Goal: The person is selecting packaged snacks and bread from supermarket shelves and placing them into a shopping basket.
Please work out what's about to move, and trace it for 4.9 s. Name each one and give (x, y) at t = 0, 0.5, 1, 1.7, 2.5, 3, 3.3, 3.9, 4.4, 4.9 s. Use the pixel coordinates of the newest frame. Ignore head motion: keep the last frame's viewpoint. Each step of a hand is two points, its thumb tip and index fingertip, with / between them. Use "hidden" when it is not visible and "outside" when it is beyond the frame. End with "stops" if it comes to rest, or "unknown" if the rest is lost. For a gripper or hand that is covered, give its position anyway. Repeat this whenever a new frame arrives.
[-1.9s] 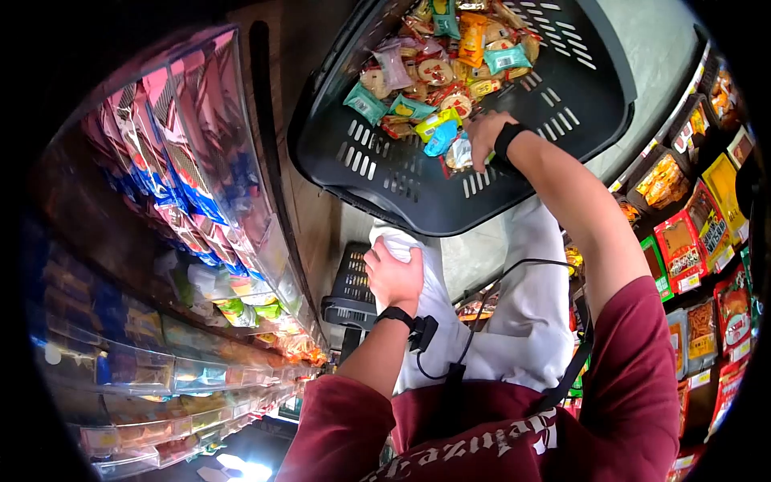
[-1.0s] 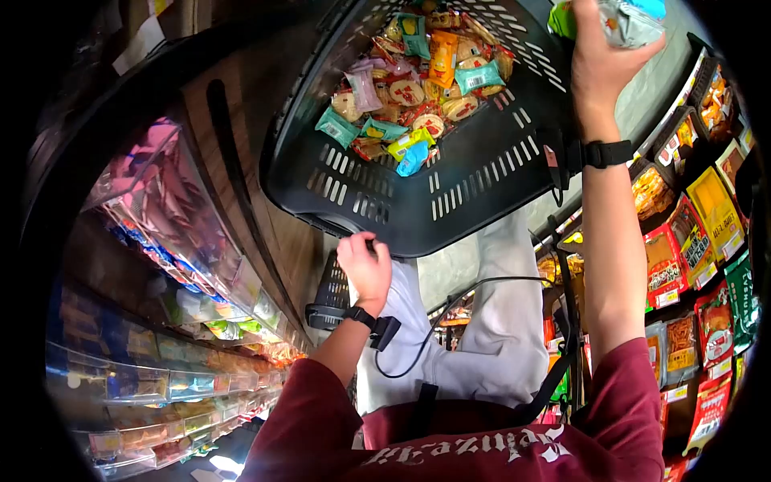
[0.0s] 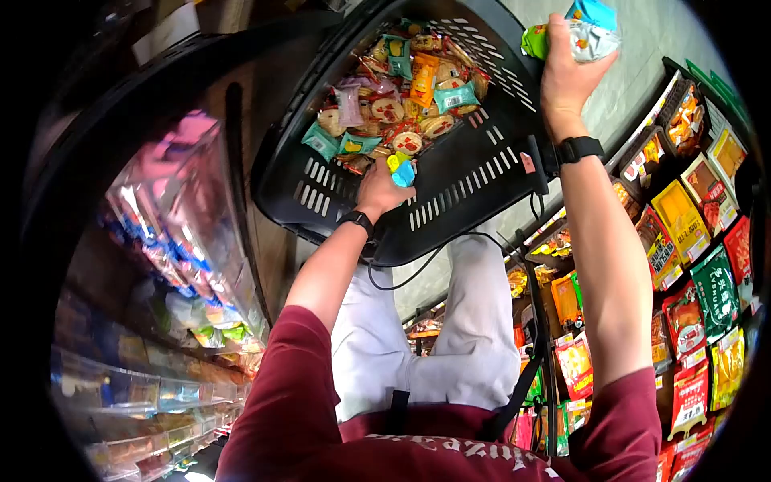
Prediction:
light blue snack packet: (592, 14) (652, 295) outside (404, 460) (309, 432) (257, 425) (199, 425) (168, 402) (163, 407) (171, 416)
white and green snack packet: (578, 41) (644, 357) outside outside (325, 463) (271, 457) (212, 463) (160, 439) (143, 436) (159, 440)
light blue snack packet: (404, 174) (325, 353) (289, 465) (380, 472) (318, 439) (282, 445) (238, 455) (210, 425) (199, 420) (208, 428)
yellow-green snack packet: (396, 160) (323, 368) outside outside (305, 448) (269, 457) (220, 468) (181, 437) (169, 433) (182, 445)
left hand: (411, 190)/(386, 164) (341, 365)/(339, 341) (301, 476)/(298, 460) outside/(371, 472) (320, 451)/(316, 440) (288, 459)/(277, 448) (247, 474)/(223, 457) (210, 449)/(190, 422) (198, 445)/(182, 420) (204, 448)/(194, 431)
right hand: (550, 25)/(572, 22) (654, 366)/(649, 292) outside outside/(384, 475) (311, 459)/(301, 450) (262, 454)/(249, 442) (205, 457)/(194, 445) (165, 439)/(153, 419) (156, 439)/(138, 418) (176, 450)/(157, 423)

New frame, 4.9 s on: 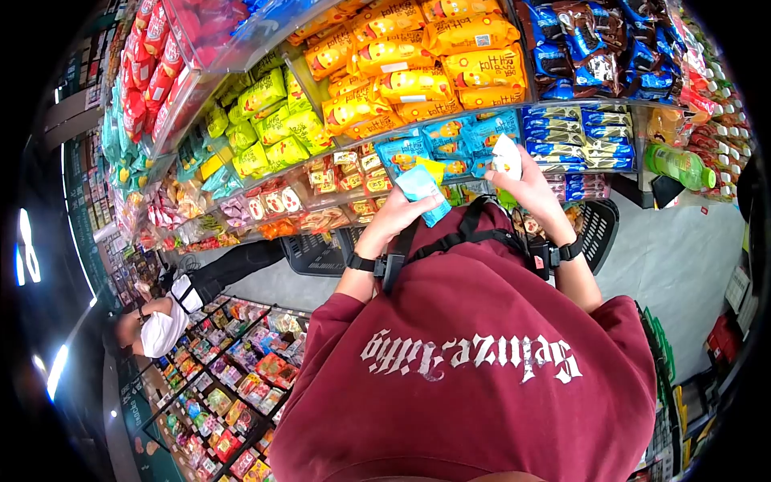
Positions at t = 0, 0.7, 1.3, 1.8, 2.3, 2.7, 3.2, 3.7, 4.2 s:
light blue snack packet: (484, 165) (501, 166) stops
white and green snack packet: (506, 163) (454, 208) (468, 178) (471, 180) (473, 179) (474, 180) (422, 223) (412, 253) (418, 222)
light blue snack packet: (423, 194) (422, 185) (439, 171) (445, 173) stops
yellow-green snack packet: (430, 170) (425, 216) (405, 200) (422, 196) (421, 187) (408, 187) (321, 198) (260, 190) (269, 129)
left hand: (438, 197)/(436, 182) (417, 173)/(433, 178) (404, 190)/(397, 180) (427, 190)/(415, 168) (424, 187)/(407, 163) (408, 193)/(392, 166) (327, 207)/(301, 173) (257, 195)/(247, 187) (282, 148)/(258, 131)
right hand: (484, 175)/(492, 155) (448, 235)/(438, 195) (449, 194)/(452, 163) (453, 195)/(458, 172) (455, 192)/(459, 168) (462, 188)/(467, 164) (423, 223)/(432, 204) (417, 248)/(429, 230) (415, 219)/(430, 201)

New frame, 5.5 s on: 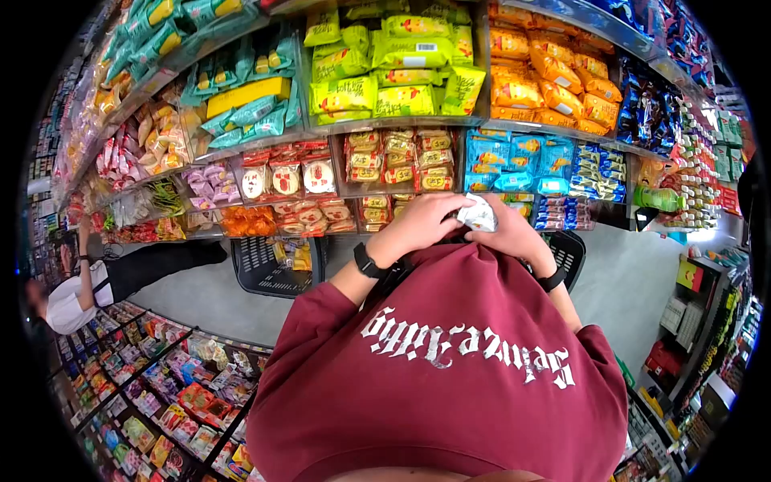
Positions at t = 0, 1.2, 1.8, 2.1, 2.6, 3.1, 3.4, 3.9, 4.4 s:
white and green snack packet: (477, 214) (535, 240) (487, 222) (473, 219) stops
left hand: (458, 221)/(468, 201) (432, 245)/(431, 236) (419, 312)/(415, 305) (418, 335)/(413, 328) (397, 340)/(393, 330) (375, 321)/(373, 322) (377, 315)/(377, 316) (433, 324)/(429, 321) (458, 266)/(453, 255)
right hand: (468, 235)/(473, 202) (534, 238)/(547, 230) (485, 219)/(491, 216) (467, 215)/(483, 208) (495, 260)/(497, 262) (518, 335)/(520, 332) (525, 341)/(525, 338) (536, 335)/(534, 334) (542, 342)/(540, 341)

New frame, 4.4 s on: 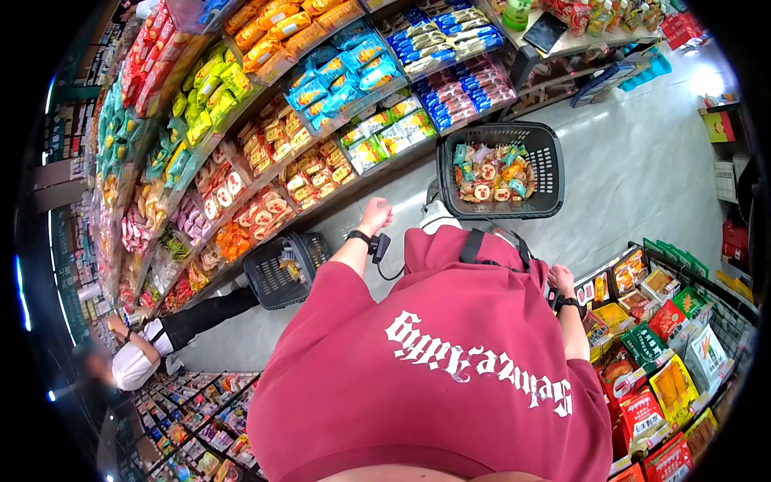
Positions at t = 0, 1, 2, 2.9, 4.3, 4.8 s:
left hand: (388, 205)/(384, 198) (379, 168)/(367, 157) (389, 161)/(378, 156) (376, 165)/(371, 167) (477, 256)/(461, 259) (478, 258)/(465, 259)
right hand: (546, 256)/(545, 257) (532, 264)/(530, 268) (534, 271)/(533, 272) (529, 266)/(526, 267) (520, 198)/(520, 197) (481, 198)/(481, 188)

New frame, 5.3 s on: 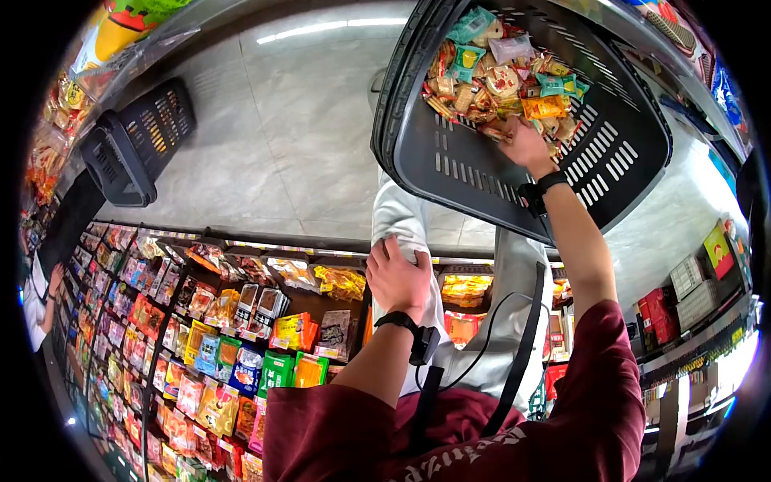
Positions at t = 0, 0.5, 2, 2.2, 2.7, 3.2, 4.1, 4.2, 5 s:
bunch of round red-and-white cracker packets: (508, 125) (506, 95) (472, 92) (463, 110) (463, 108) (457, 98) (526, 194) (544, 245) (534, 294)
left hand: (410, 250)/(389, 239) (410, 250)/(387, 237) (408, 252)/(387, 240) (408, 250)/(386, 238) (409, 252)/(388, 239) (409, 252)/(387, 240) (407, 238)/(383, 225) (408, 239)/(385, 225) (447, 244)/(425, 225)
right hand: (496, 144)/(502, 128) (499, 102)/(515, 89) (476, 99)/(473, 70) (462, 123)/(467, 97) (457, 116)/(475, 91) (452, 102)/(466, 78) (512, 205)/(532, 169) (524, 258)/(551, 221) (519, 300)/(536, 277)

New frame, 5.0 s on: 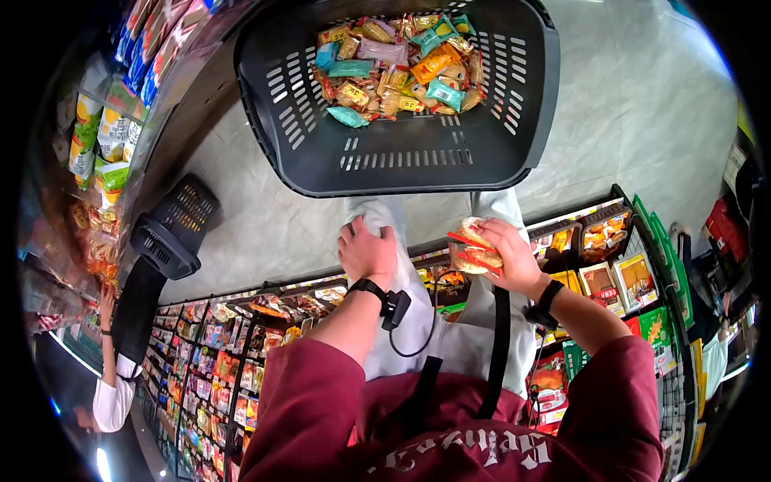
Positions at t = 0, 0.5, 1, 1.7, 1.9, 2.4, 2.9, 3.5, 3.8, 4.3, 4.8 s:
bunch of round red-and-white cracker packets: (475, 248) (485, 223) (485, 224) (464, 224) (460, 225) (467, 221) (463, 223) (463, 221) (462, 220) (463, 219) (468, 219)
small yellow-label biscuit packets: (370, 101) (370, 101) (381, 93) (367, 102) (361, 103) (389, 100) (401, 92) (400, 91) (393, 95) (379, 84) (389, 74)
left hand: (383, 228)/(359, 219) (393, 147)/(390, 137) (400, 102)/(373, 84) (374, 109)/(353, 100) (371, 105)/(356, 102) (403, 103)/(385, 100) (413, 91)/(395, 87) (406, 89)/(400, 94) (404, 93)/(396, 97) (390, 82)/(393, 85) (406, 67)/(403, 74)
right hand: (480, 262)/(477, 230) (493, 242)/(492, 202) (494, 242)/(490, 202) (471, 240)/(470, 203) (468, 241)/(466, 205) (473, 237)/(473, 200) (473, 237)/(472, 202) (474, 236)/(472, 201) (471, 235)/(471, 201) (471, 236)/(471, 201) (478, 236)/(479, 200)

